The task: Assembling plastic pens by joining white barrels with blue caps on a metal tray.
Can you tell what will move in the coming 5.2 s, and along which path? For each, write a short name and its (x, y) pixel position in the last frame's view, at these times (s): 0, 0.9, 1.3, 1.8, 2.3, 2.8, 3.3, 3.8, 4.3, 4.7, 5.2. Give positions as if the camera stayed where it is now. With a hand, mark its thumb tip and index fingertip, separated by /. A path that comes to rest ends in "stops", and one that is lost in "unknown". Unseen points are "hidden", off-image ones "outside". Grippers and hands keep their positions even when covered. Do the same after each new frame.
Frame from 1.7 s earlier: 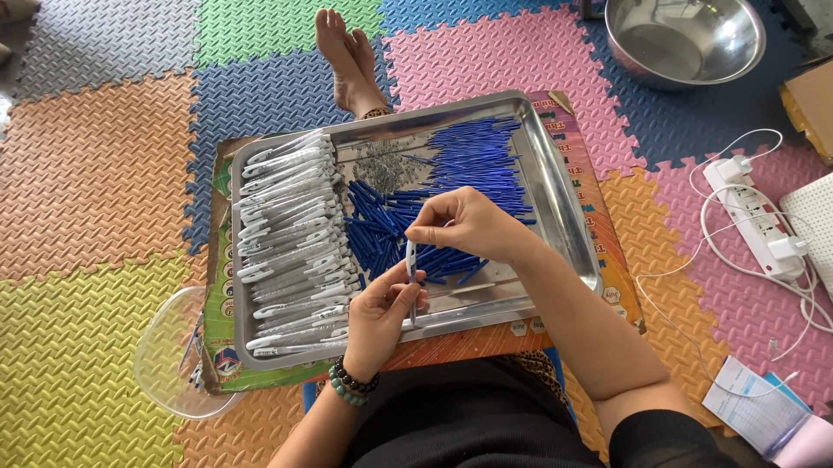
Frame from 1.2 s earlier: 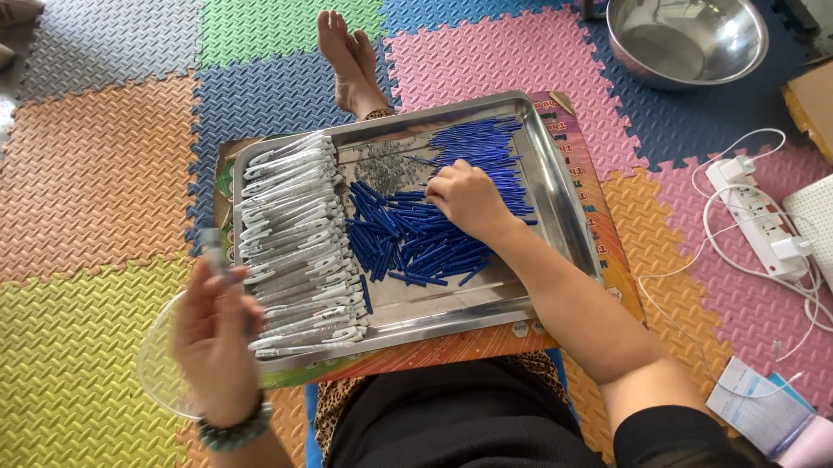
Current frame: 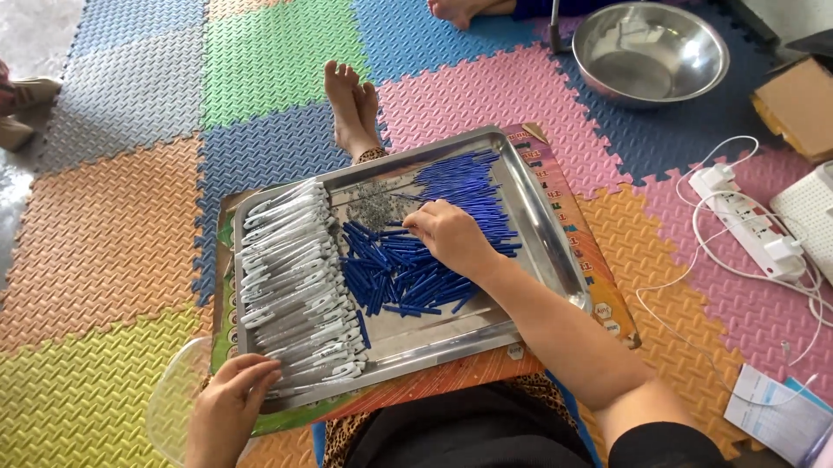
white pen barrel: hidden (292, 385) (297, 363) (398, 291) (401, 298) stops
thin blue ink refill: hidden hidden hidden hidden hidden hidden hidden (418, 238) (423, 239) (405, 272) hidden
left hand: (275, 379)/(276, 369) (273, 401)/(268, 388) (280, 383)/(265, 363) (410, 301)/(394, 283) (410, 301)/(395, 282) (408, 296)/(396, 270) (408, 314)/(395, 279) (404, 310)/(391, 276) (410, 312)/(398, 278) (411, 313)/(402, 278) (405, 311)/(393, 277)
right hand: (412, 230)/(408, 224) (410, 234)/(405, 229) (408, 238)/(404, 230) (398, 264)/(398, 253) (399, 269)/(397, 259) (442, 222)/(439, 219) (464, 208)/(464, 206) (449, 200)/(439, 205) (446, 200)/(435, 204) (409, 254)/(398, 249) (428, 262)/(433, 256)

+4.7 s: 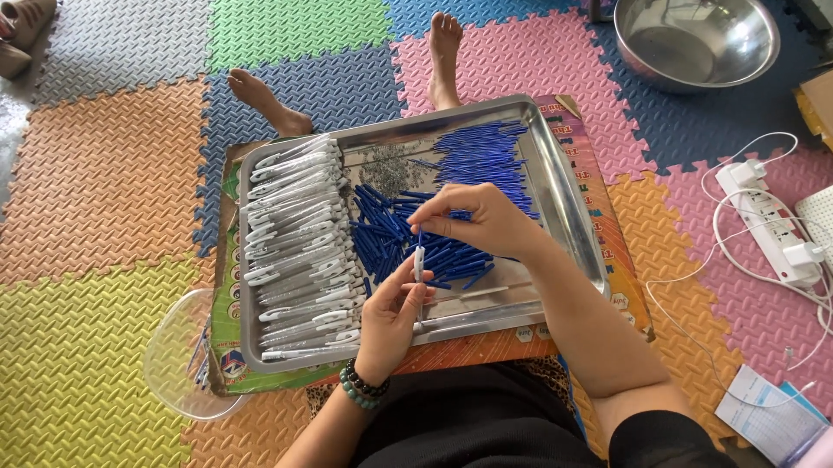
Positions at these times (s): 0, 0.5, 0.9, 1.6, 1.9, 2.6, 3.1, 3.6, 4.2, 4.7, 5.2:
white pen barrel: (419, 281) (414, 276) (415, 277) (422, 281) (421, 281) (421, 279) (388, 280) (119, 339) (188, 364) stops
white pen barrel: hidden hidden hidden hidden hidden hidden hidden hidden hidden (313, 263) (394, 288)
left hand: (421, 287)/(415, 250) (415, 284)/(405, 248) (417, 285)/(407, 249) (423, 288)/(415, 251) (423, 288)/(415, 252) (417, 286)/(412, 252) (392, 302)/(381, 260) (119, 335)/(102, 325) (291, 295)/(295, 277) (318, 269)/(305, 243) (397, 287)/(402, 270)
right hand: (426, 226)/(415, 219) (440, 236)/(446, 230) (436, 218)/(429, 221) (422, 219)/(422, 209) (422, 222)/(418, 215) (418, 241)/(414, 237) (427, 205)/(427, 199) (405, 192)/(406, 189) (394, 200)/(399, 196) (415, 205)/(415, 197) (425, 207)/(427, 200)

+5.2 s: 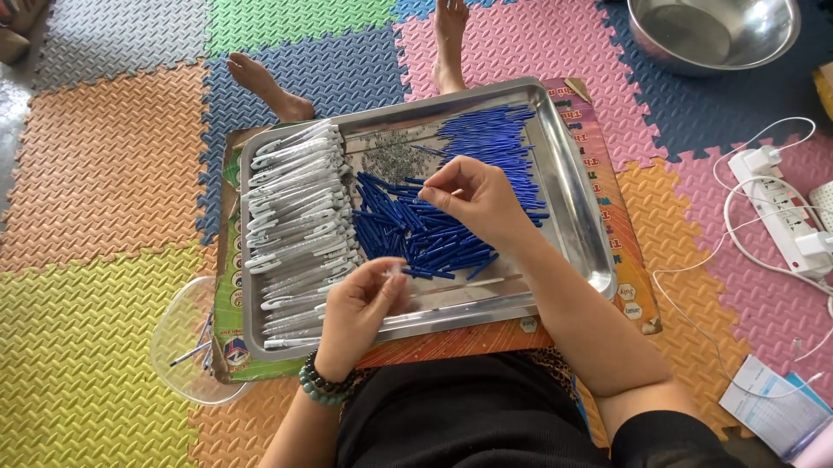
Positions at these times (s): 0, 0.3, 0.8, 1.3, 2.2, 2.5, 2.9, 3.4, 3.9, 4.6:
white pen barrel: (396, 279) (409, 264) (400, 271) (409, 268) (407, 262) (415, 264) (428, 268) (433, 272) (413, 264) (414, 260)
thin blue ink refill: hidden hidden hidden hidden hidden (478, 196) (476, 205) (455, 221) hidden hidden
left hand: (398, 278)/(404, 261) (408, 276)/(421, 272) (386, 266)/(403, 257) (396, 273)/(409, 261) (423, 285)/(419, 264) (428, 290)/(424, 267) (433, 291)/(432, 269) (437, 297)/(434, 273) (428, 292)/(420, 267) (429, 290)/(422, 265)
right hand: (428, 197)/(429, 190) (420, 221)/(423, 212) (435, 297)/(436, 291) (437, 273)/(438, 255) (519, 201)/(515, 195) (517, 190)/(518, 187) (520, 170)/(519, 168) (477, 193)/(478, 186) (444, 217)/(442, 214) (438, 225)/(424, 207)

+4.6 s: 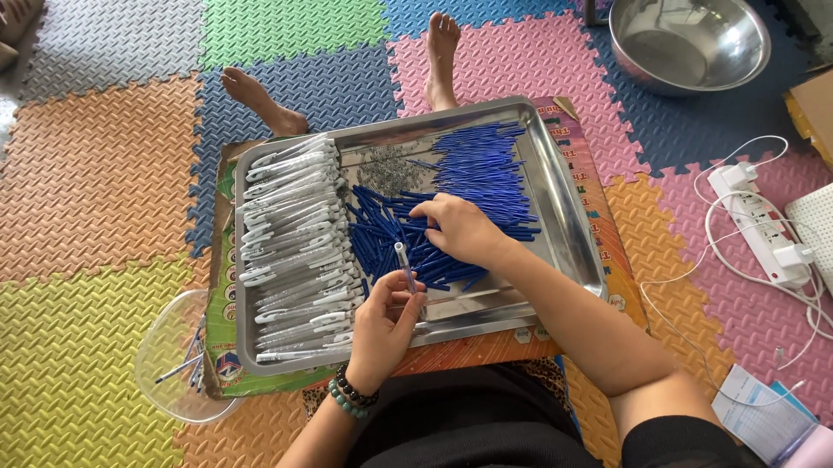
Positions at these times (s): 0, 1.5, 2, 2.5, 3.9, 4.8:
white pen barrel: (407, 270) (425, 270) (421, 267) (421, 267) hidden hidden
left hand: (422, 299)/(415, 275) (428, 304)/(427, 280) (428, 302)/(419, 275) (430, 301)/(420, 277) (329, 291)/(314, 265) (262, 284)/(261, 264)
right hand: (430, 235)/(416, 218) (431, 223)/(432, 208) (431, 221)/(429, 216) (430, 220)/(435, 217) (442, 199)/(439, 192) (416, 197)/(417, 195)

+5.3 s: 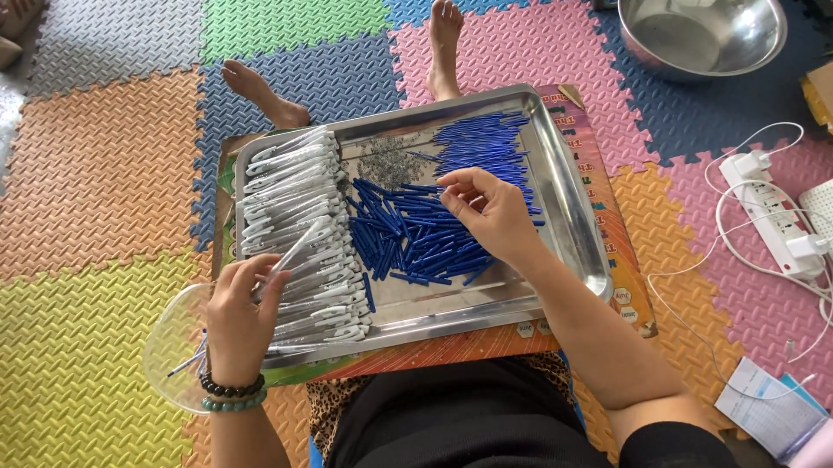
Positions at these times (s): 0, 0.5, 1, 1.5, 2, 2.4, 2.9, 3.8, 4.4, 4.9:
white pen barrel: (292, 255) (380, 268) (415, 275) (410, 278) (409, 272) (418, 274) stops
thin blue ink refill: hidden hidden hidden hidden hidden (460, 228) (460, 245) hidden hidden hidden
left hand: (287, 274)/(278, 257) (389, 268)/(370, 256) (428, 288)/(419, 274) (421, 292)/(416, 271) (423, 294)/(406, 255) (428, 297)/(417, 262) (429, 293)/(422, 262) (430, 293)/(416, 257) (421, 288)/(411, 254) (425, 290)/(418, 255)
right hand: (445, 200)/(440, 184) (417, 263)/(414, 255) (420, 260)/(417, 251) (467, 220)/(460, 207) (499, 215)/(500, 212) (500, 225)/(501, 217) (498, 229)/(501, 227) (456, 228)/(461, 224) (453, 236)/(446, 233) (439, 226)/(434, 212)

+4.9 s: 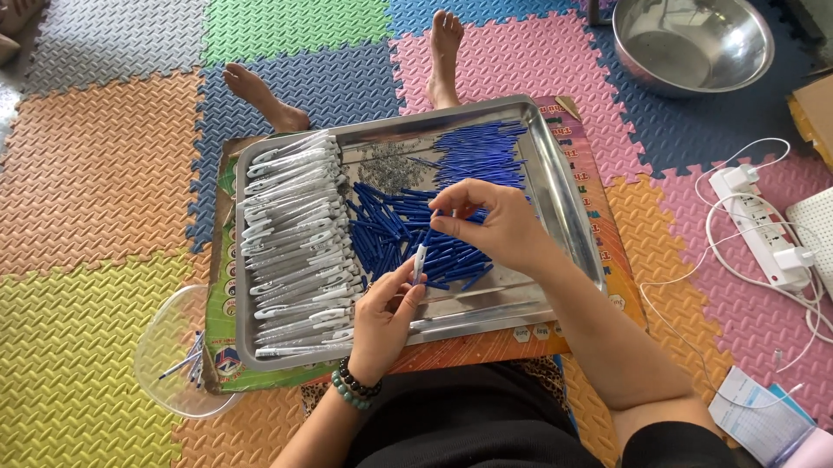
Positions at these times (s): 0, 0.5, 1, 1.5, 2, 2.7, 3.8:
white pen barrel: (418, 270) (416, 271) (413, 270) (412, 271) (373, 273) (167, 334) hidden
blue pen cap: (428, 230) (420, 233) (417, 238) (414, 240) hidden hidden hidden
left hand: (422, 289)/(415, 254) (421, 289)/(412, 253) (419, 288)/(411, 253) (420, 288)/(410, 253) (382, 300)/(363, 256) (174, 327)/(136, 326) (312, 279)/(298, 259)
right hand: (438, 224)/(432, 210) (426, 217)/(418, 213) (421, 227)/(416, 225) (419, 237)/(417, 240) (435, 212)/(431, 203) (422, 176)/(430, 175) (434, 179)/(423, 153)

